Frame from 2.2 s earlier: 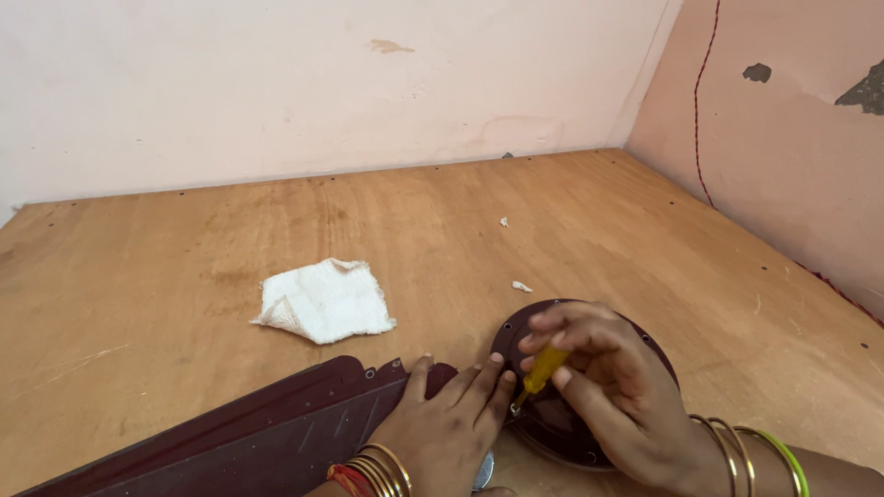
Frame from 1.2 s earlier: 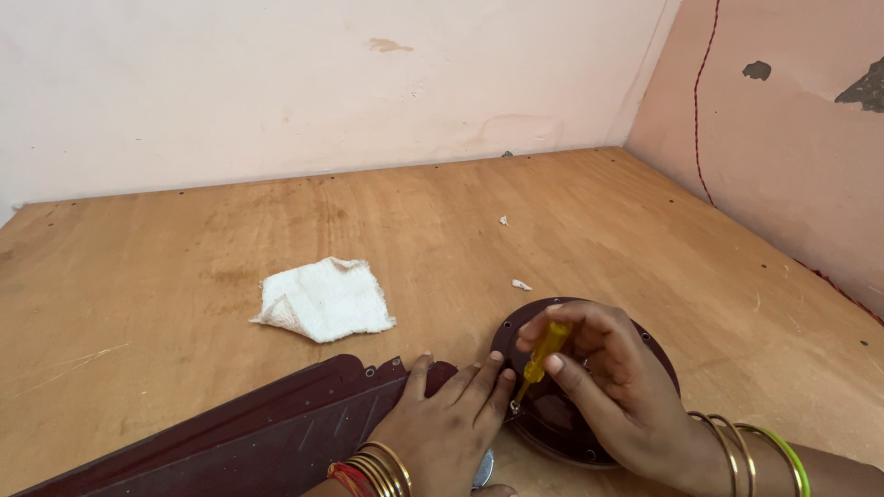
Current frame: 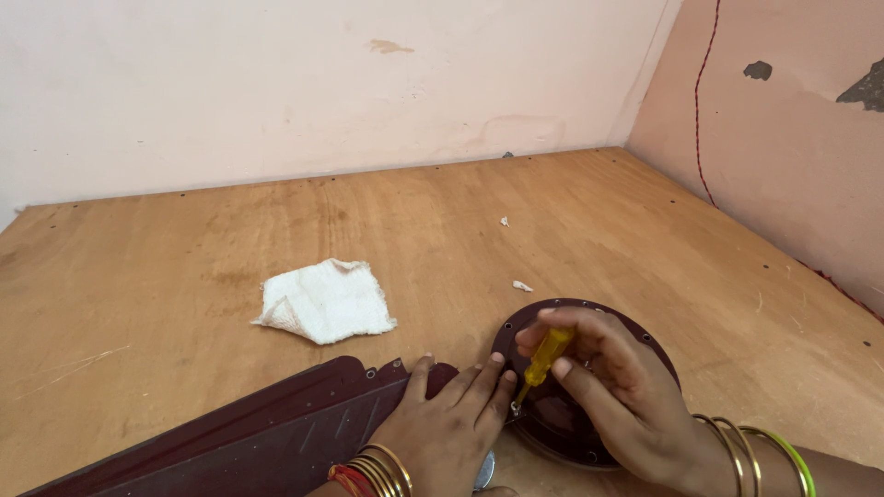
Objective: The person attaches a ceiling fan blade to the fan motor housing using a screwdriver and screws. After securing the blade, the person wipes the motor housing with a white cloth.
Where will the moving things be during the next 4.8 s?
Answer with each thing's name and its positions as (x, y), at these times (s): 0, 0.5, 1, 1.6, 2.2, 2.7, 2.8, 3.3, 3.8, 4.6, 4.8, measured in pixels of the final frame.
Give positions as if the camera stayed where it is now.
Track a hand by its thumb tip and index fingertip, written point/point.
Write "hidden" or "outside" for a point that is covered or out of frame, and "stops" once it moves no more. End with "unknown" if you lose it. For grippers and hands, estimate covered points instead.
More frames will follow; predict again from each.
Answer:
yellow screwdriver: (543, 362) (543, 360) (543, 359) (562, 353) hidden hidden hidden hidden hidden (520, 335) (521, 338)
left hand: (515, 495)/(502, 374) (515, 493)/(503, 374) (515, 493)/(503, 373) (515, 493)/(502, 373) (515, 493)/(503, 377) (512, 494)/(503, 383) (505, 459)/(509, 373) (515, 490)/(503, 374) (508, 470)/(506, 365) (505, 458)/(472, 354) (505, 458)/(473, 359)
right hand: (560, 369)/(541, 323) (561, 370)/(540, 322) (558, 365)/(536, 325) (568, 367)/(573, 305) (515, 434)/(520, 395) (522, 448)/(525, 434) (530, 484)/(528, 472) (568, 486)/(572, 490) outside/(532, 492) (532, 340)/(517, 295) (530, 340)/(516, 288)

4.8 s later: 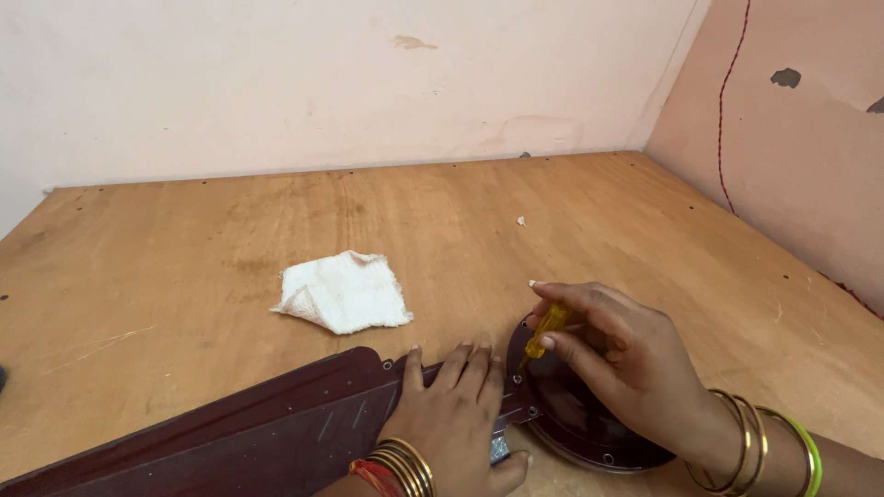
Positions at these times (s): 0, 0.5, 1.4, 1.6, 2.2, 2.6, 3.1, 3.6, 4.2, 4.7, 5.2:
right hand: (551, 340)/(538, 288) (546, 345)/(533, 291) (533, 361)/(529, 292) (535, 350)/(526, 291) (545, 346)/(530, 289) (537, 353)/(530, 305) (536, 356)/(527, 317) (538, 354)/(528, 313) (547, 347)/(532, 305) (547, 348)/(533, 311) (538, 355)/(533, 314)

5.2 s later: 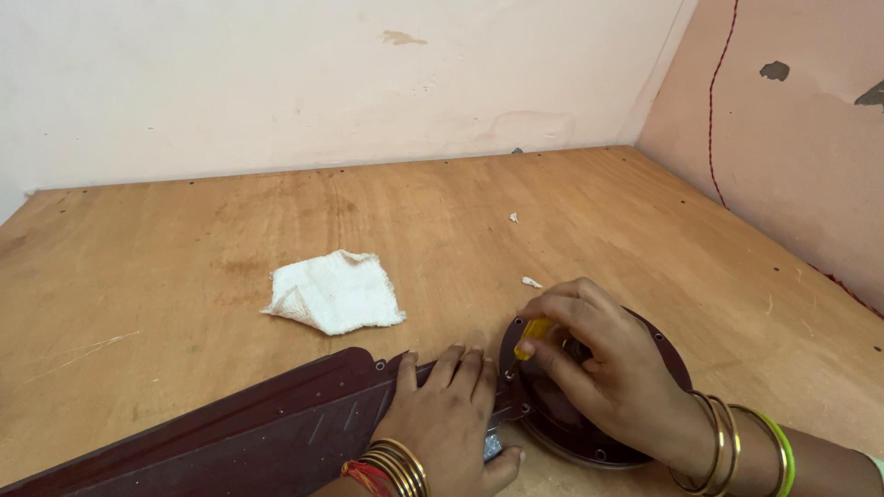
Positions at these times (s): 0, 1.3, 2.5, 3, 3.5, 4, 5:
left hand: (514, 457)/(481, 360) (514, 459)/(480, 361) (513, 458)/(481, 360) (513, 460)/(479, 360) (511, 461)/(479, 359) (517, 456)/(480, 361) (494, 378)/(506, 365)
right hand: (530, 350)/(523, 309) (539, 344)/(519, 313) (546, 340)/(534, 303) (532, 348)/(536, 311) (531, 359)/(530, 311) (541, 339)/(533, 301) (547, 343)/(529, 313)

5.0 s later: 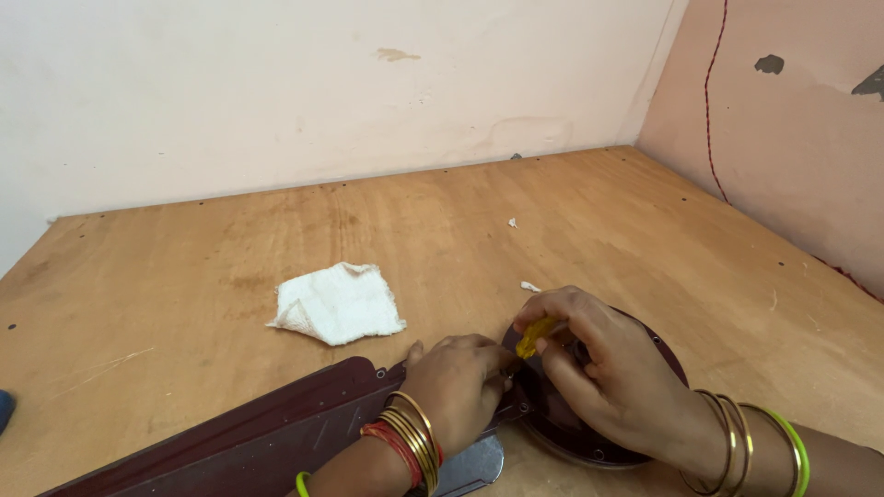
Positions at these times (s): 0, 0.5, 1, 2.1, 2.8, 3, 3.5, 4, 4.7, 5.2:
yellow screwdriver: (533, 338) (548, 327) (551, 328) (553, 333) (558, 335) (558, 333) (512, 397) (501, 460) hidden hidden
maroon fan blade: (287, 454) (287, 454) (287, 454) (287, 454) (274, 456) (222, 451) (194, 467) (181, 471) (247, 426) (247, 426)
left hand: (499, 384)/(511, 370) (497, 377)/(507, 370) (515, 379)/(518, 364) (525, 496)/outside (445, 493)/(451, 367) (409, 476)/(418, 345) (380, 484)/(393, 353) (366, 491)/(382, 359) (385, 371)/(353, 348) (385, 348)/(358, 304)
right hand: (548, 346)/(529, 317) (569, 329)/(557, 300) (569, 329)/(562, 298) (571, 333)/(562, 301) (573, 331)/(563, 301) (573, 332)/(563, 301) (514, 421)/(501, 382) (509, 484)/(475, 441) outside/(478, 493) outside/(488, 461)

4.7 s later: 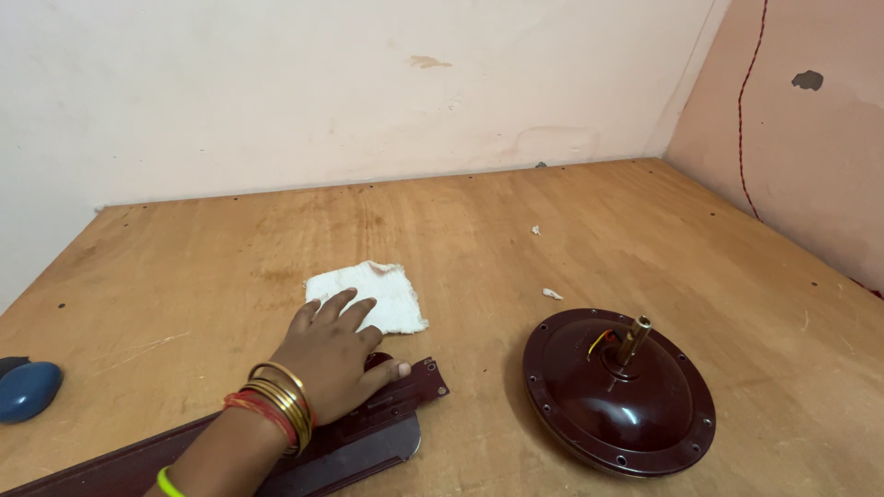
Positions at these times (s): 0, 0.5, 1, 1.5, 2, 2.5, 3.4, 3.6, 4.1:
round maroon fan motor housing: (617, 391) (617, 391) (617, 391) (617, 391) (598, 385) (596, 379) (614, 392) (614, 388) (608, 384)
white cloth: (367, 297) (373, 292) (593, 402) (829, 207) (641, 336) (676, 387) (587, 303) stops
left hand: (404, 368)/(373, 344) (405, 345)/(380, 301) (542, 393)/(561, 353) (604, 417)/(620, 311) (611, 413)/(570, 316) (609, 415)/(563, 313) (619, 451)/(575, 320) (620, 441)/(571, 320) (604, 431)/(549, 318)
right hand: outside/(491, 496) outside/(503, 464) (597, 431)/(652, 311) (868, 241)/outside (638, 389)/(620, 318) (635, 459)/(628, 411) (593, 309)/(561, 293) (597, 305)/(561, 292) (600, 310)/(565, 293)

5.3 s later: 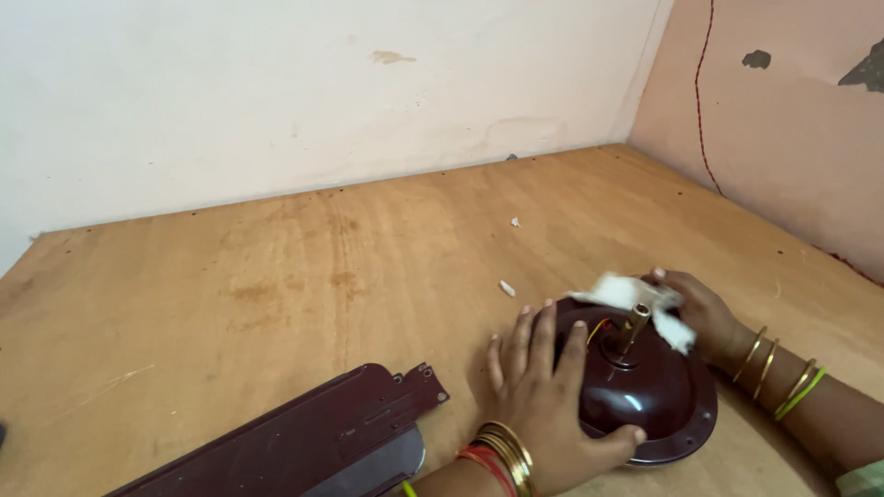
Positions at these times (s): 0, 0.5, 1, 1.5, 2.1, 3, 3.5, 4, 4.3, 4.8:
round maroon fan motor housing: (622, 378) (611, 381) (605, 385) (610, 388) (596, 385) (593, 385) (595, 387) (585, 384) (587, 386) (588, 394)
white cloth: (639, 301) (614, 308) (623, 317) (613, 327) (618, 325) (516, 315) (511, 319) (638, 355) (656, 372) (541, 314)
left hand: (627, 440)/(568, 324) (587, 406)/(561, 338) (570, 423)/(544, 335) (626, 458)/(598, 388) (552, 457)/(549, 359) (565, 406)/(554, 328) (570, 403)/(553, 323) (544, 418)/(528, 326) (522, 389)/(544, 301) (526, 412)/(556, 314)
right hand: (654, 301)/(631, 285) (629, 307)/(600, 311) (615, 307)/(602, 316) (614, 321)/(594, 313) (616, 317)/(590, 312) (547, 322)/(506, 316) (542, 320)/(520, 324) (672, 395)/(640, 346) (695, 419)/(657, 378) (562, 316)/(522, 310)

